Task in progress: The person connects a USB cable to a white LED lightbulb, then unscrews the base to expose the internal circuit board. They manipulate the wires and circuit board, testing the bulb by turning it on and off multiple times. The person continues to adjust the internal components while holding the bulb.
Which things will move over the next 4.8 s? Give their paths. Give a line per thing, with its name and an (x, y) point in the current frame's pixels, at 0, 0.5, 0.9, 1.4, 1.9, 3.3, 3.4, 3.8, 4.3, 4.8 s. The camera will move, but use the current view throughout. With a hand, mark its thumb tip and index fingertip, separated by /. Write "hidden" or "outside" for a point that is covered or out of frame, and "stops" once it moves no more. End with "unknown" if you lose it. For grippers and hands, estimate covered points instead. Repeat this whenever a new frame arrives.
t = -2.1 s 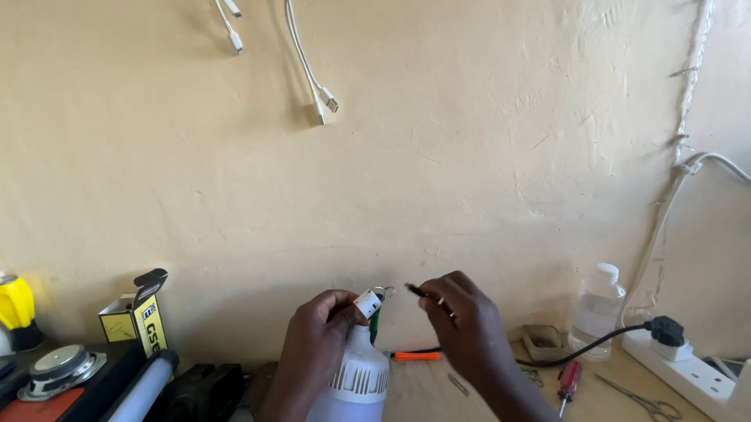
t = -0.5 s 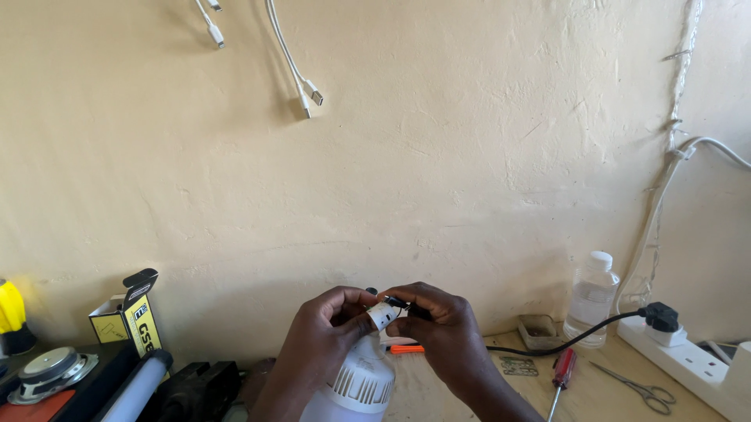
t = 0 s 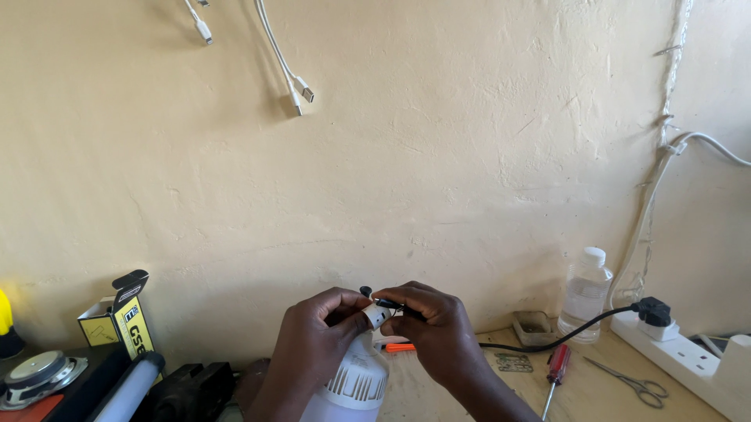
black USB cable: (399, 308) (395, 308) (395, 309) (396, 307) (401, 292) (398, 303) (398, 303) (400, 300) (398, 302) (396, 306)
small white bulb base cap with metal hook: (375, 314) (371, 315) (372, 317) (372, 314) (383, 300) (377, 308) (377, 308) (381, 306) (377, 306) (374, 312)
left hand: (373, 314)/(372, 307) (364, 313)/(375, 299) (362, 313)/(371, 303) (365, 312)/(372, 301) (368, 312)/(370, 303) (374, 308)/(368, 317) (374, 311)/(369, 316) (369, 316)/(375, 305) (364, 317)/(377, 305) (364, 319)/(347, 311)
right hand: (386, 323)/(371, 296) (373, 328)/(368, 298) (376, 331)/(368, 301) (377, 325)/(369, 298) (392, 312)/(388, 285) (383, 320)/(375, 292) (383, 321)/(374, 294) (385, 316)/(378, 290) (380, 318)/(377, 291) (379, 323)/(372, 293)

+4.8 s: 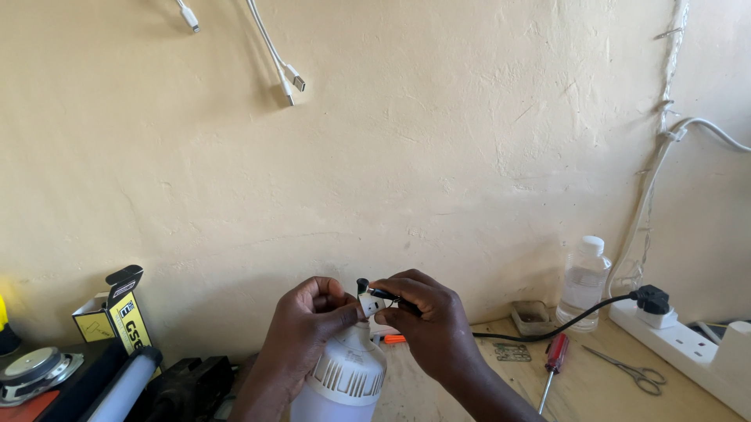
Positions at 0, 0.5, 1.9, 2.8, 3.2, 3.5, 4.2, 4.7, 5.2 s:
left hand: (361, 312)/(344, 303) (371, 302)/(365, 311) (368, 310)/(371, 304) (364, 305)/(367, 303) (365, 306)/(366, 303) (369, 302)/(369, 300) (363, 304)/(347, 304) (369, 305)/(362, 294) (360, 307)/(371, 289)

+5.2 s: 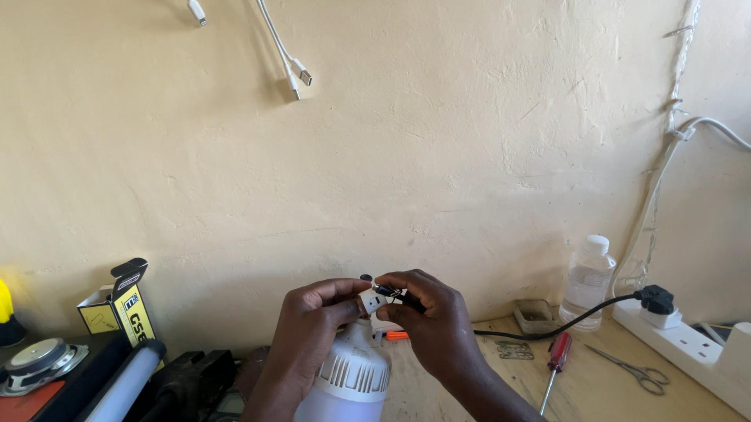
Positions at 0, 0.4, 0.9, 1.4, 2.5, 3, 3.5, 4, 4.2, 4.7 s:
black USB cable: (398, 295) (396, 297) (398, 296) (398, 295) (400, 296) (400, 298) (397, 299) (384, 291) (381, 300) (521, 367)
left hand: (364, 303)/(375, 285) (362, 308)/(376, 286) (363, 307)/(374, 286) (371, 305)/(373, 283) (376, 302)/(375, 286) (376, 304)/(379, 292) (361, 310)/(378, 285) (363, 294)/(368, 288) (346, 302)/(364, 287) (357, 303)/(369, 284)
right hand: (381, 309)/(374, 283) (380, 311)/(372, 284) (380, 311)/(372, 283) (380, 312)/(372, 285) (382, 311)/(375, 284) (382, 313)/(374, 287) (382, 315)/(373, 287) (392, 290)/(386, 291) (391, 297)/(383, 289) (387, 296)/(382, 297)

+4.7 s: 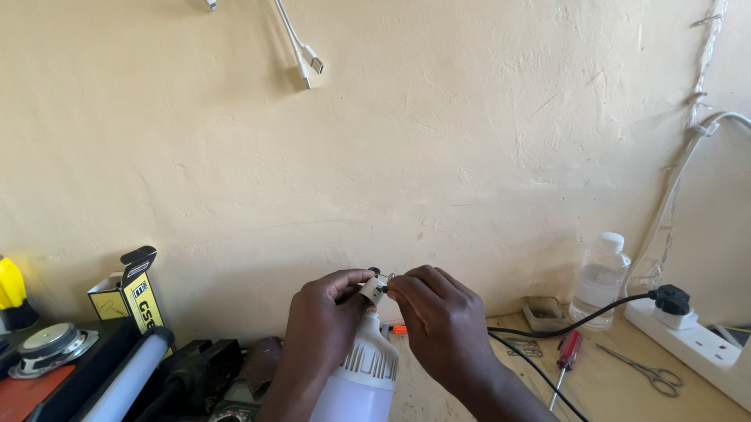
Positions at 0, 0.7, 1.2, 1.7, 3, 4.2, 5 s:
right hand: (395, 288)/(390, 288) (394, 291)/(387, 294) (395, 293)/(388, 294) (397, 292)/(392, 295) (405, 297)/(389, 301) stops

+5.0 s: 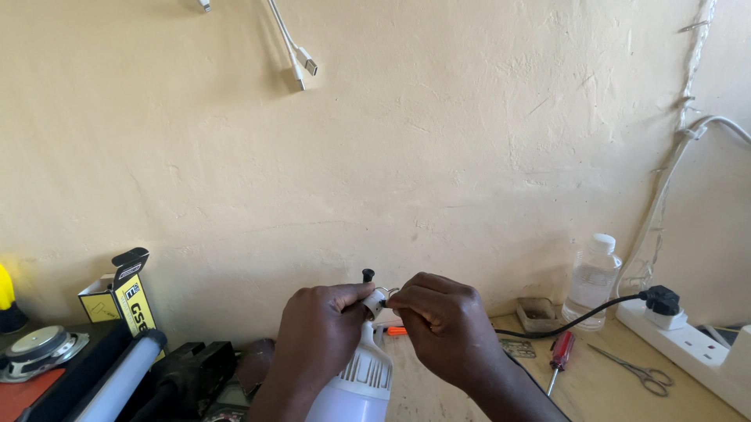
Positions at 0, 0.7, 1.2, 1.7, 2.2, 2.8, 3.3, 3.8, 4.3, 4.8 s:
white LED lightbulb: (358, 382) (357, 384) (358, 384) (360, 385) (356, 378) (355, 380) (356, 381) (340, 385) (346, 395) (348, 393)
black USB cable: (524, 370) (523, 372) (526, 377) (394, 312) (391, 306) (386, 304) (387, 304) (394, 306) (405, 339) (404, 351)
small white bulb base cap with metal hook: (374, 302) (373, 304) (373, 304) (376, 303) (368, 299) (369, 301) (371, 300) (378, 308) (388, 338) (389, 341)
left hand: (368, 303)/(376, 288) (365, 304)/(375, 288) (367, 304)/(374, 289) (370, 303)/(376, 289) (363, 295)/(348, 317) (355, 304)/(348, 321) (364, 303)/(345, 324) (356, 305)/(377, 299) (380, 333)/(387, 340) (375, 320)/(385, 337)
right hand: (397, 299)/(386, 307) (394, 297)/(385, 303) (396, 298)/(385, 305) (394, 299)/(384, 307) (386, 308)/(387, 296) (396, 306)/(398, 317) (404, 305)/(399, 318) (407, 303)/(412, 319) (425, 336)/(431, 349) (394, 360)/(384, 336)

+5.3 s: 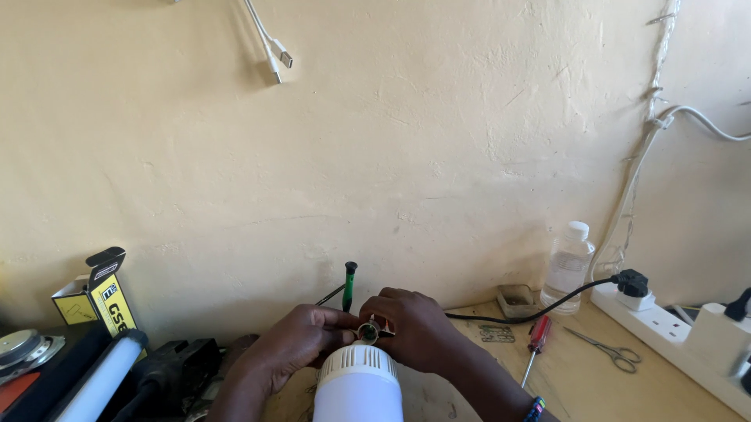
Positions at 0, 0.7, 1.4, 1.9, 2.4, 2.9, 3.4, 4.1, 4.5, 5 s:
white LED lightbulb: (358, 384) (368, 383) (360, 373) (352, 315) (381, 265) (381, 273) (382, 273) (371, 277) (360, 278) (357, 278)
black USB cable: hidden hidden hidden (457, 378) (447, 378) (447, 382) (448, 381) (447, 391) (451, 390) (457, 390)
small white bulb base cap with metal hook: (368, 332) (374, 333) (377, 351) (381, 370) (385, 347) (382, 337) (384, 340) (394, 340) (393, 334) (391, 331)
left hand: (357, 335)/(370, 327) (348, 377)/(375, 332) (345, 353)/(367, 327) (314, 262)/(358, 292) (357, 350)/(366, 330) (384, 353)/(384, 325) (382, 345)/(382, 344) (395, 338)/(388, 276) (381, 335)/(382, 280) (373, 331)/(383, 284)
right hand: (366, 339)/(362, 324) (385, 339)/(370, 324) (382, 343)/(378, 344) (397, 371)/(344, 279) (389, 296)/(375, 243) (378, 324)/(395, 246) (368, 329)/(399, 246) (363, 315)/(394, 254) (407, 281)/(394, 275) (419, 336)/(395, 331)

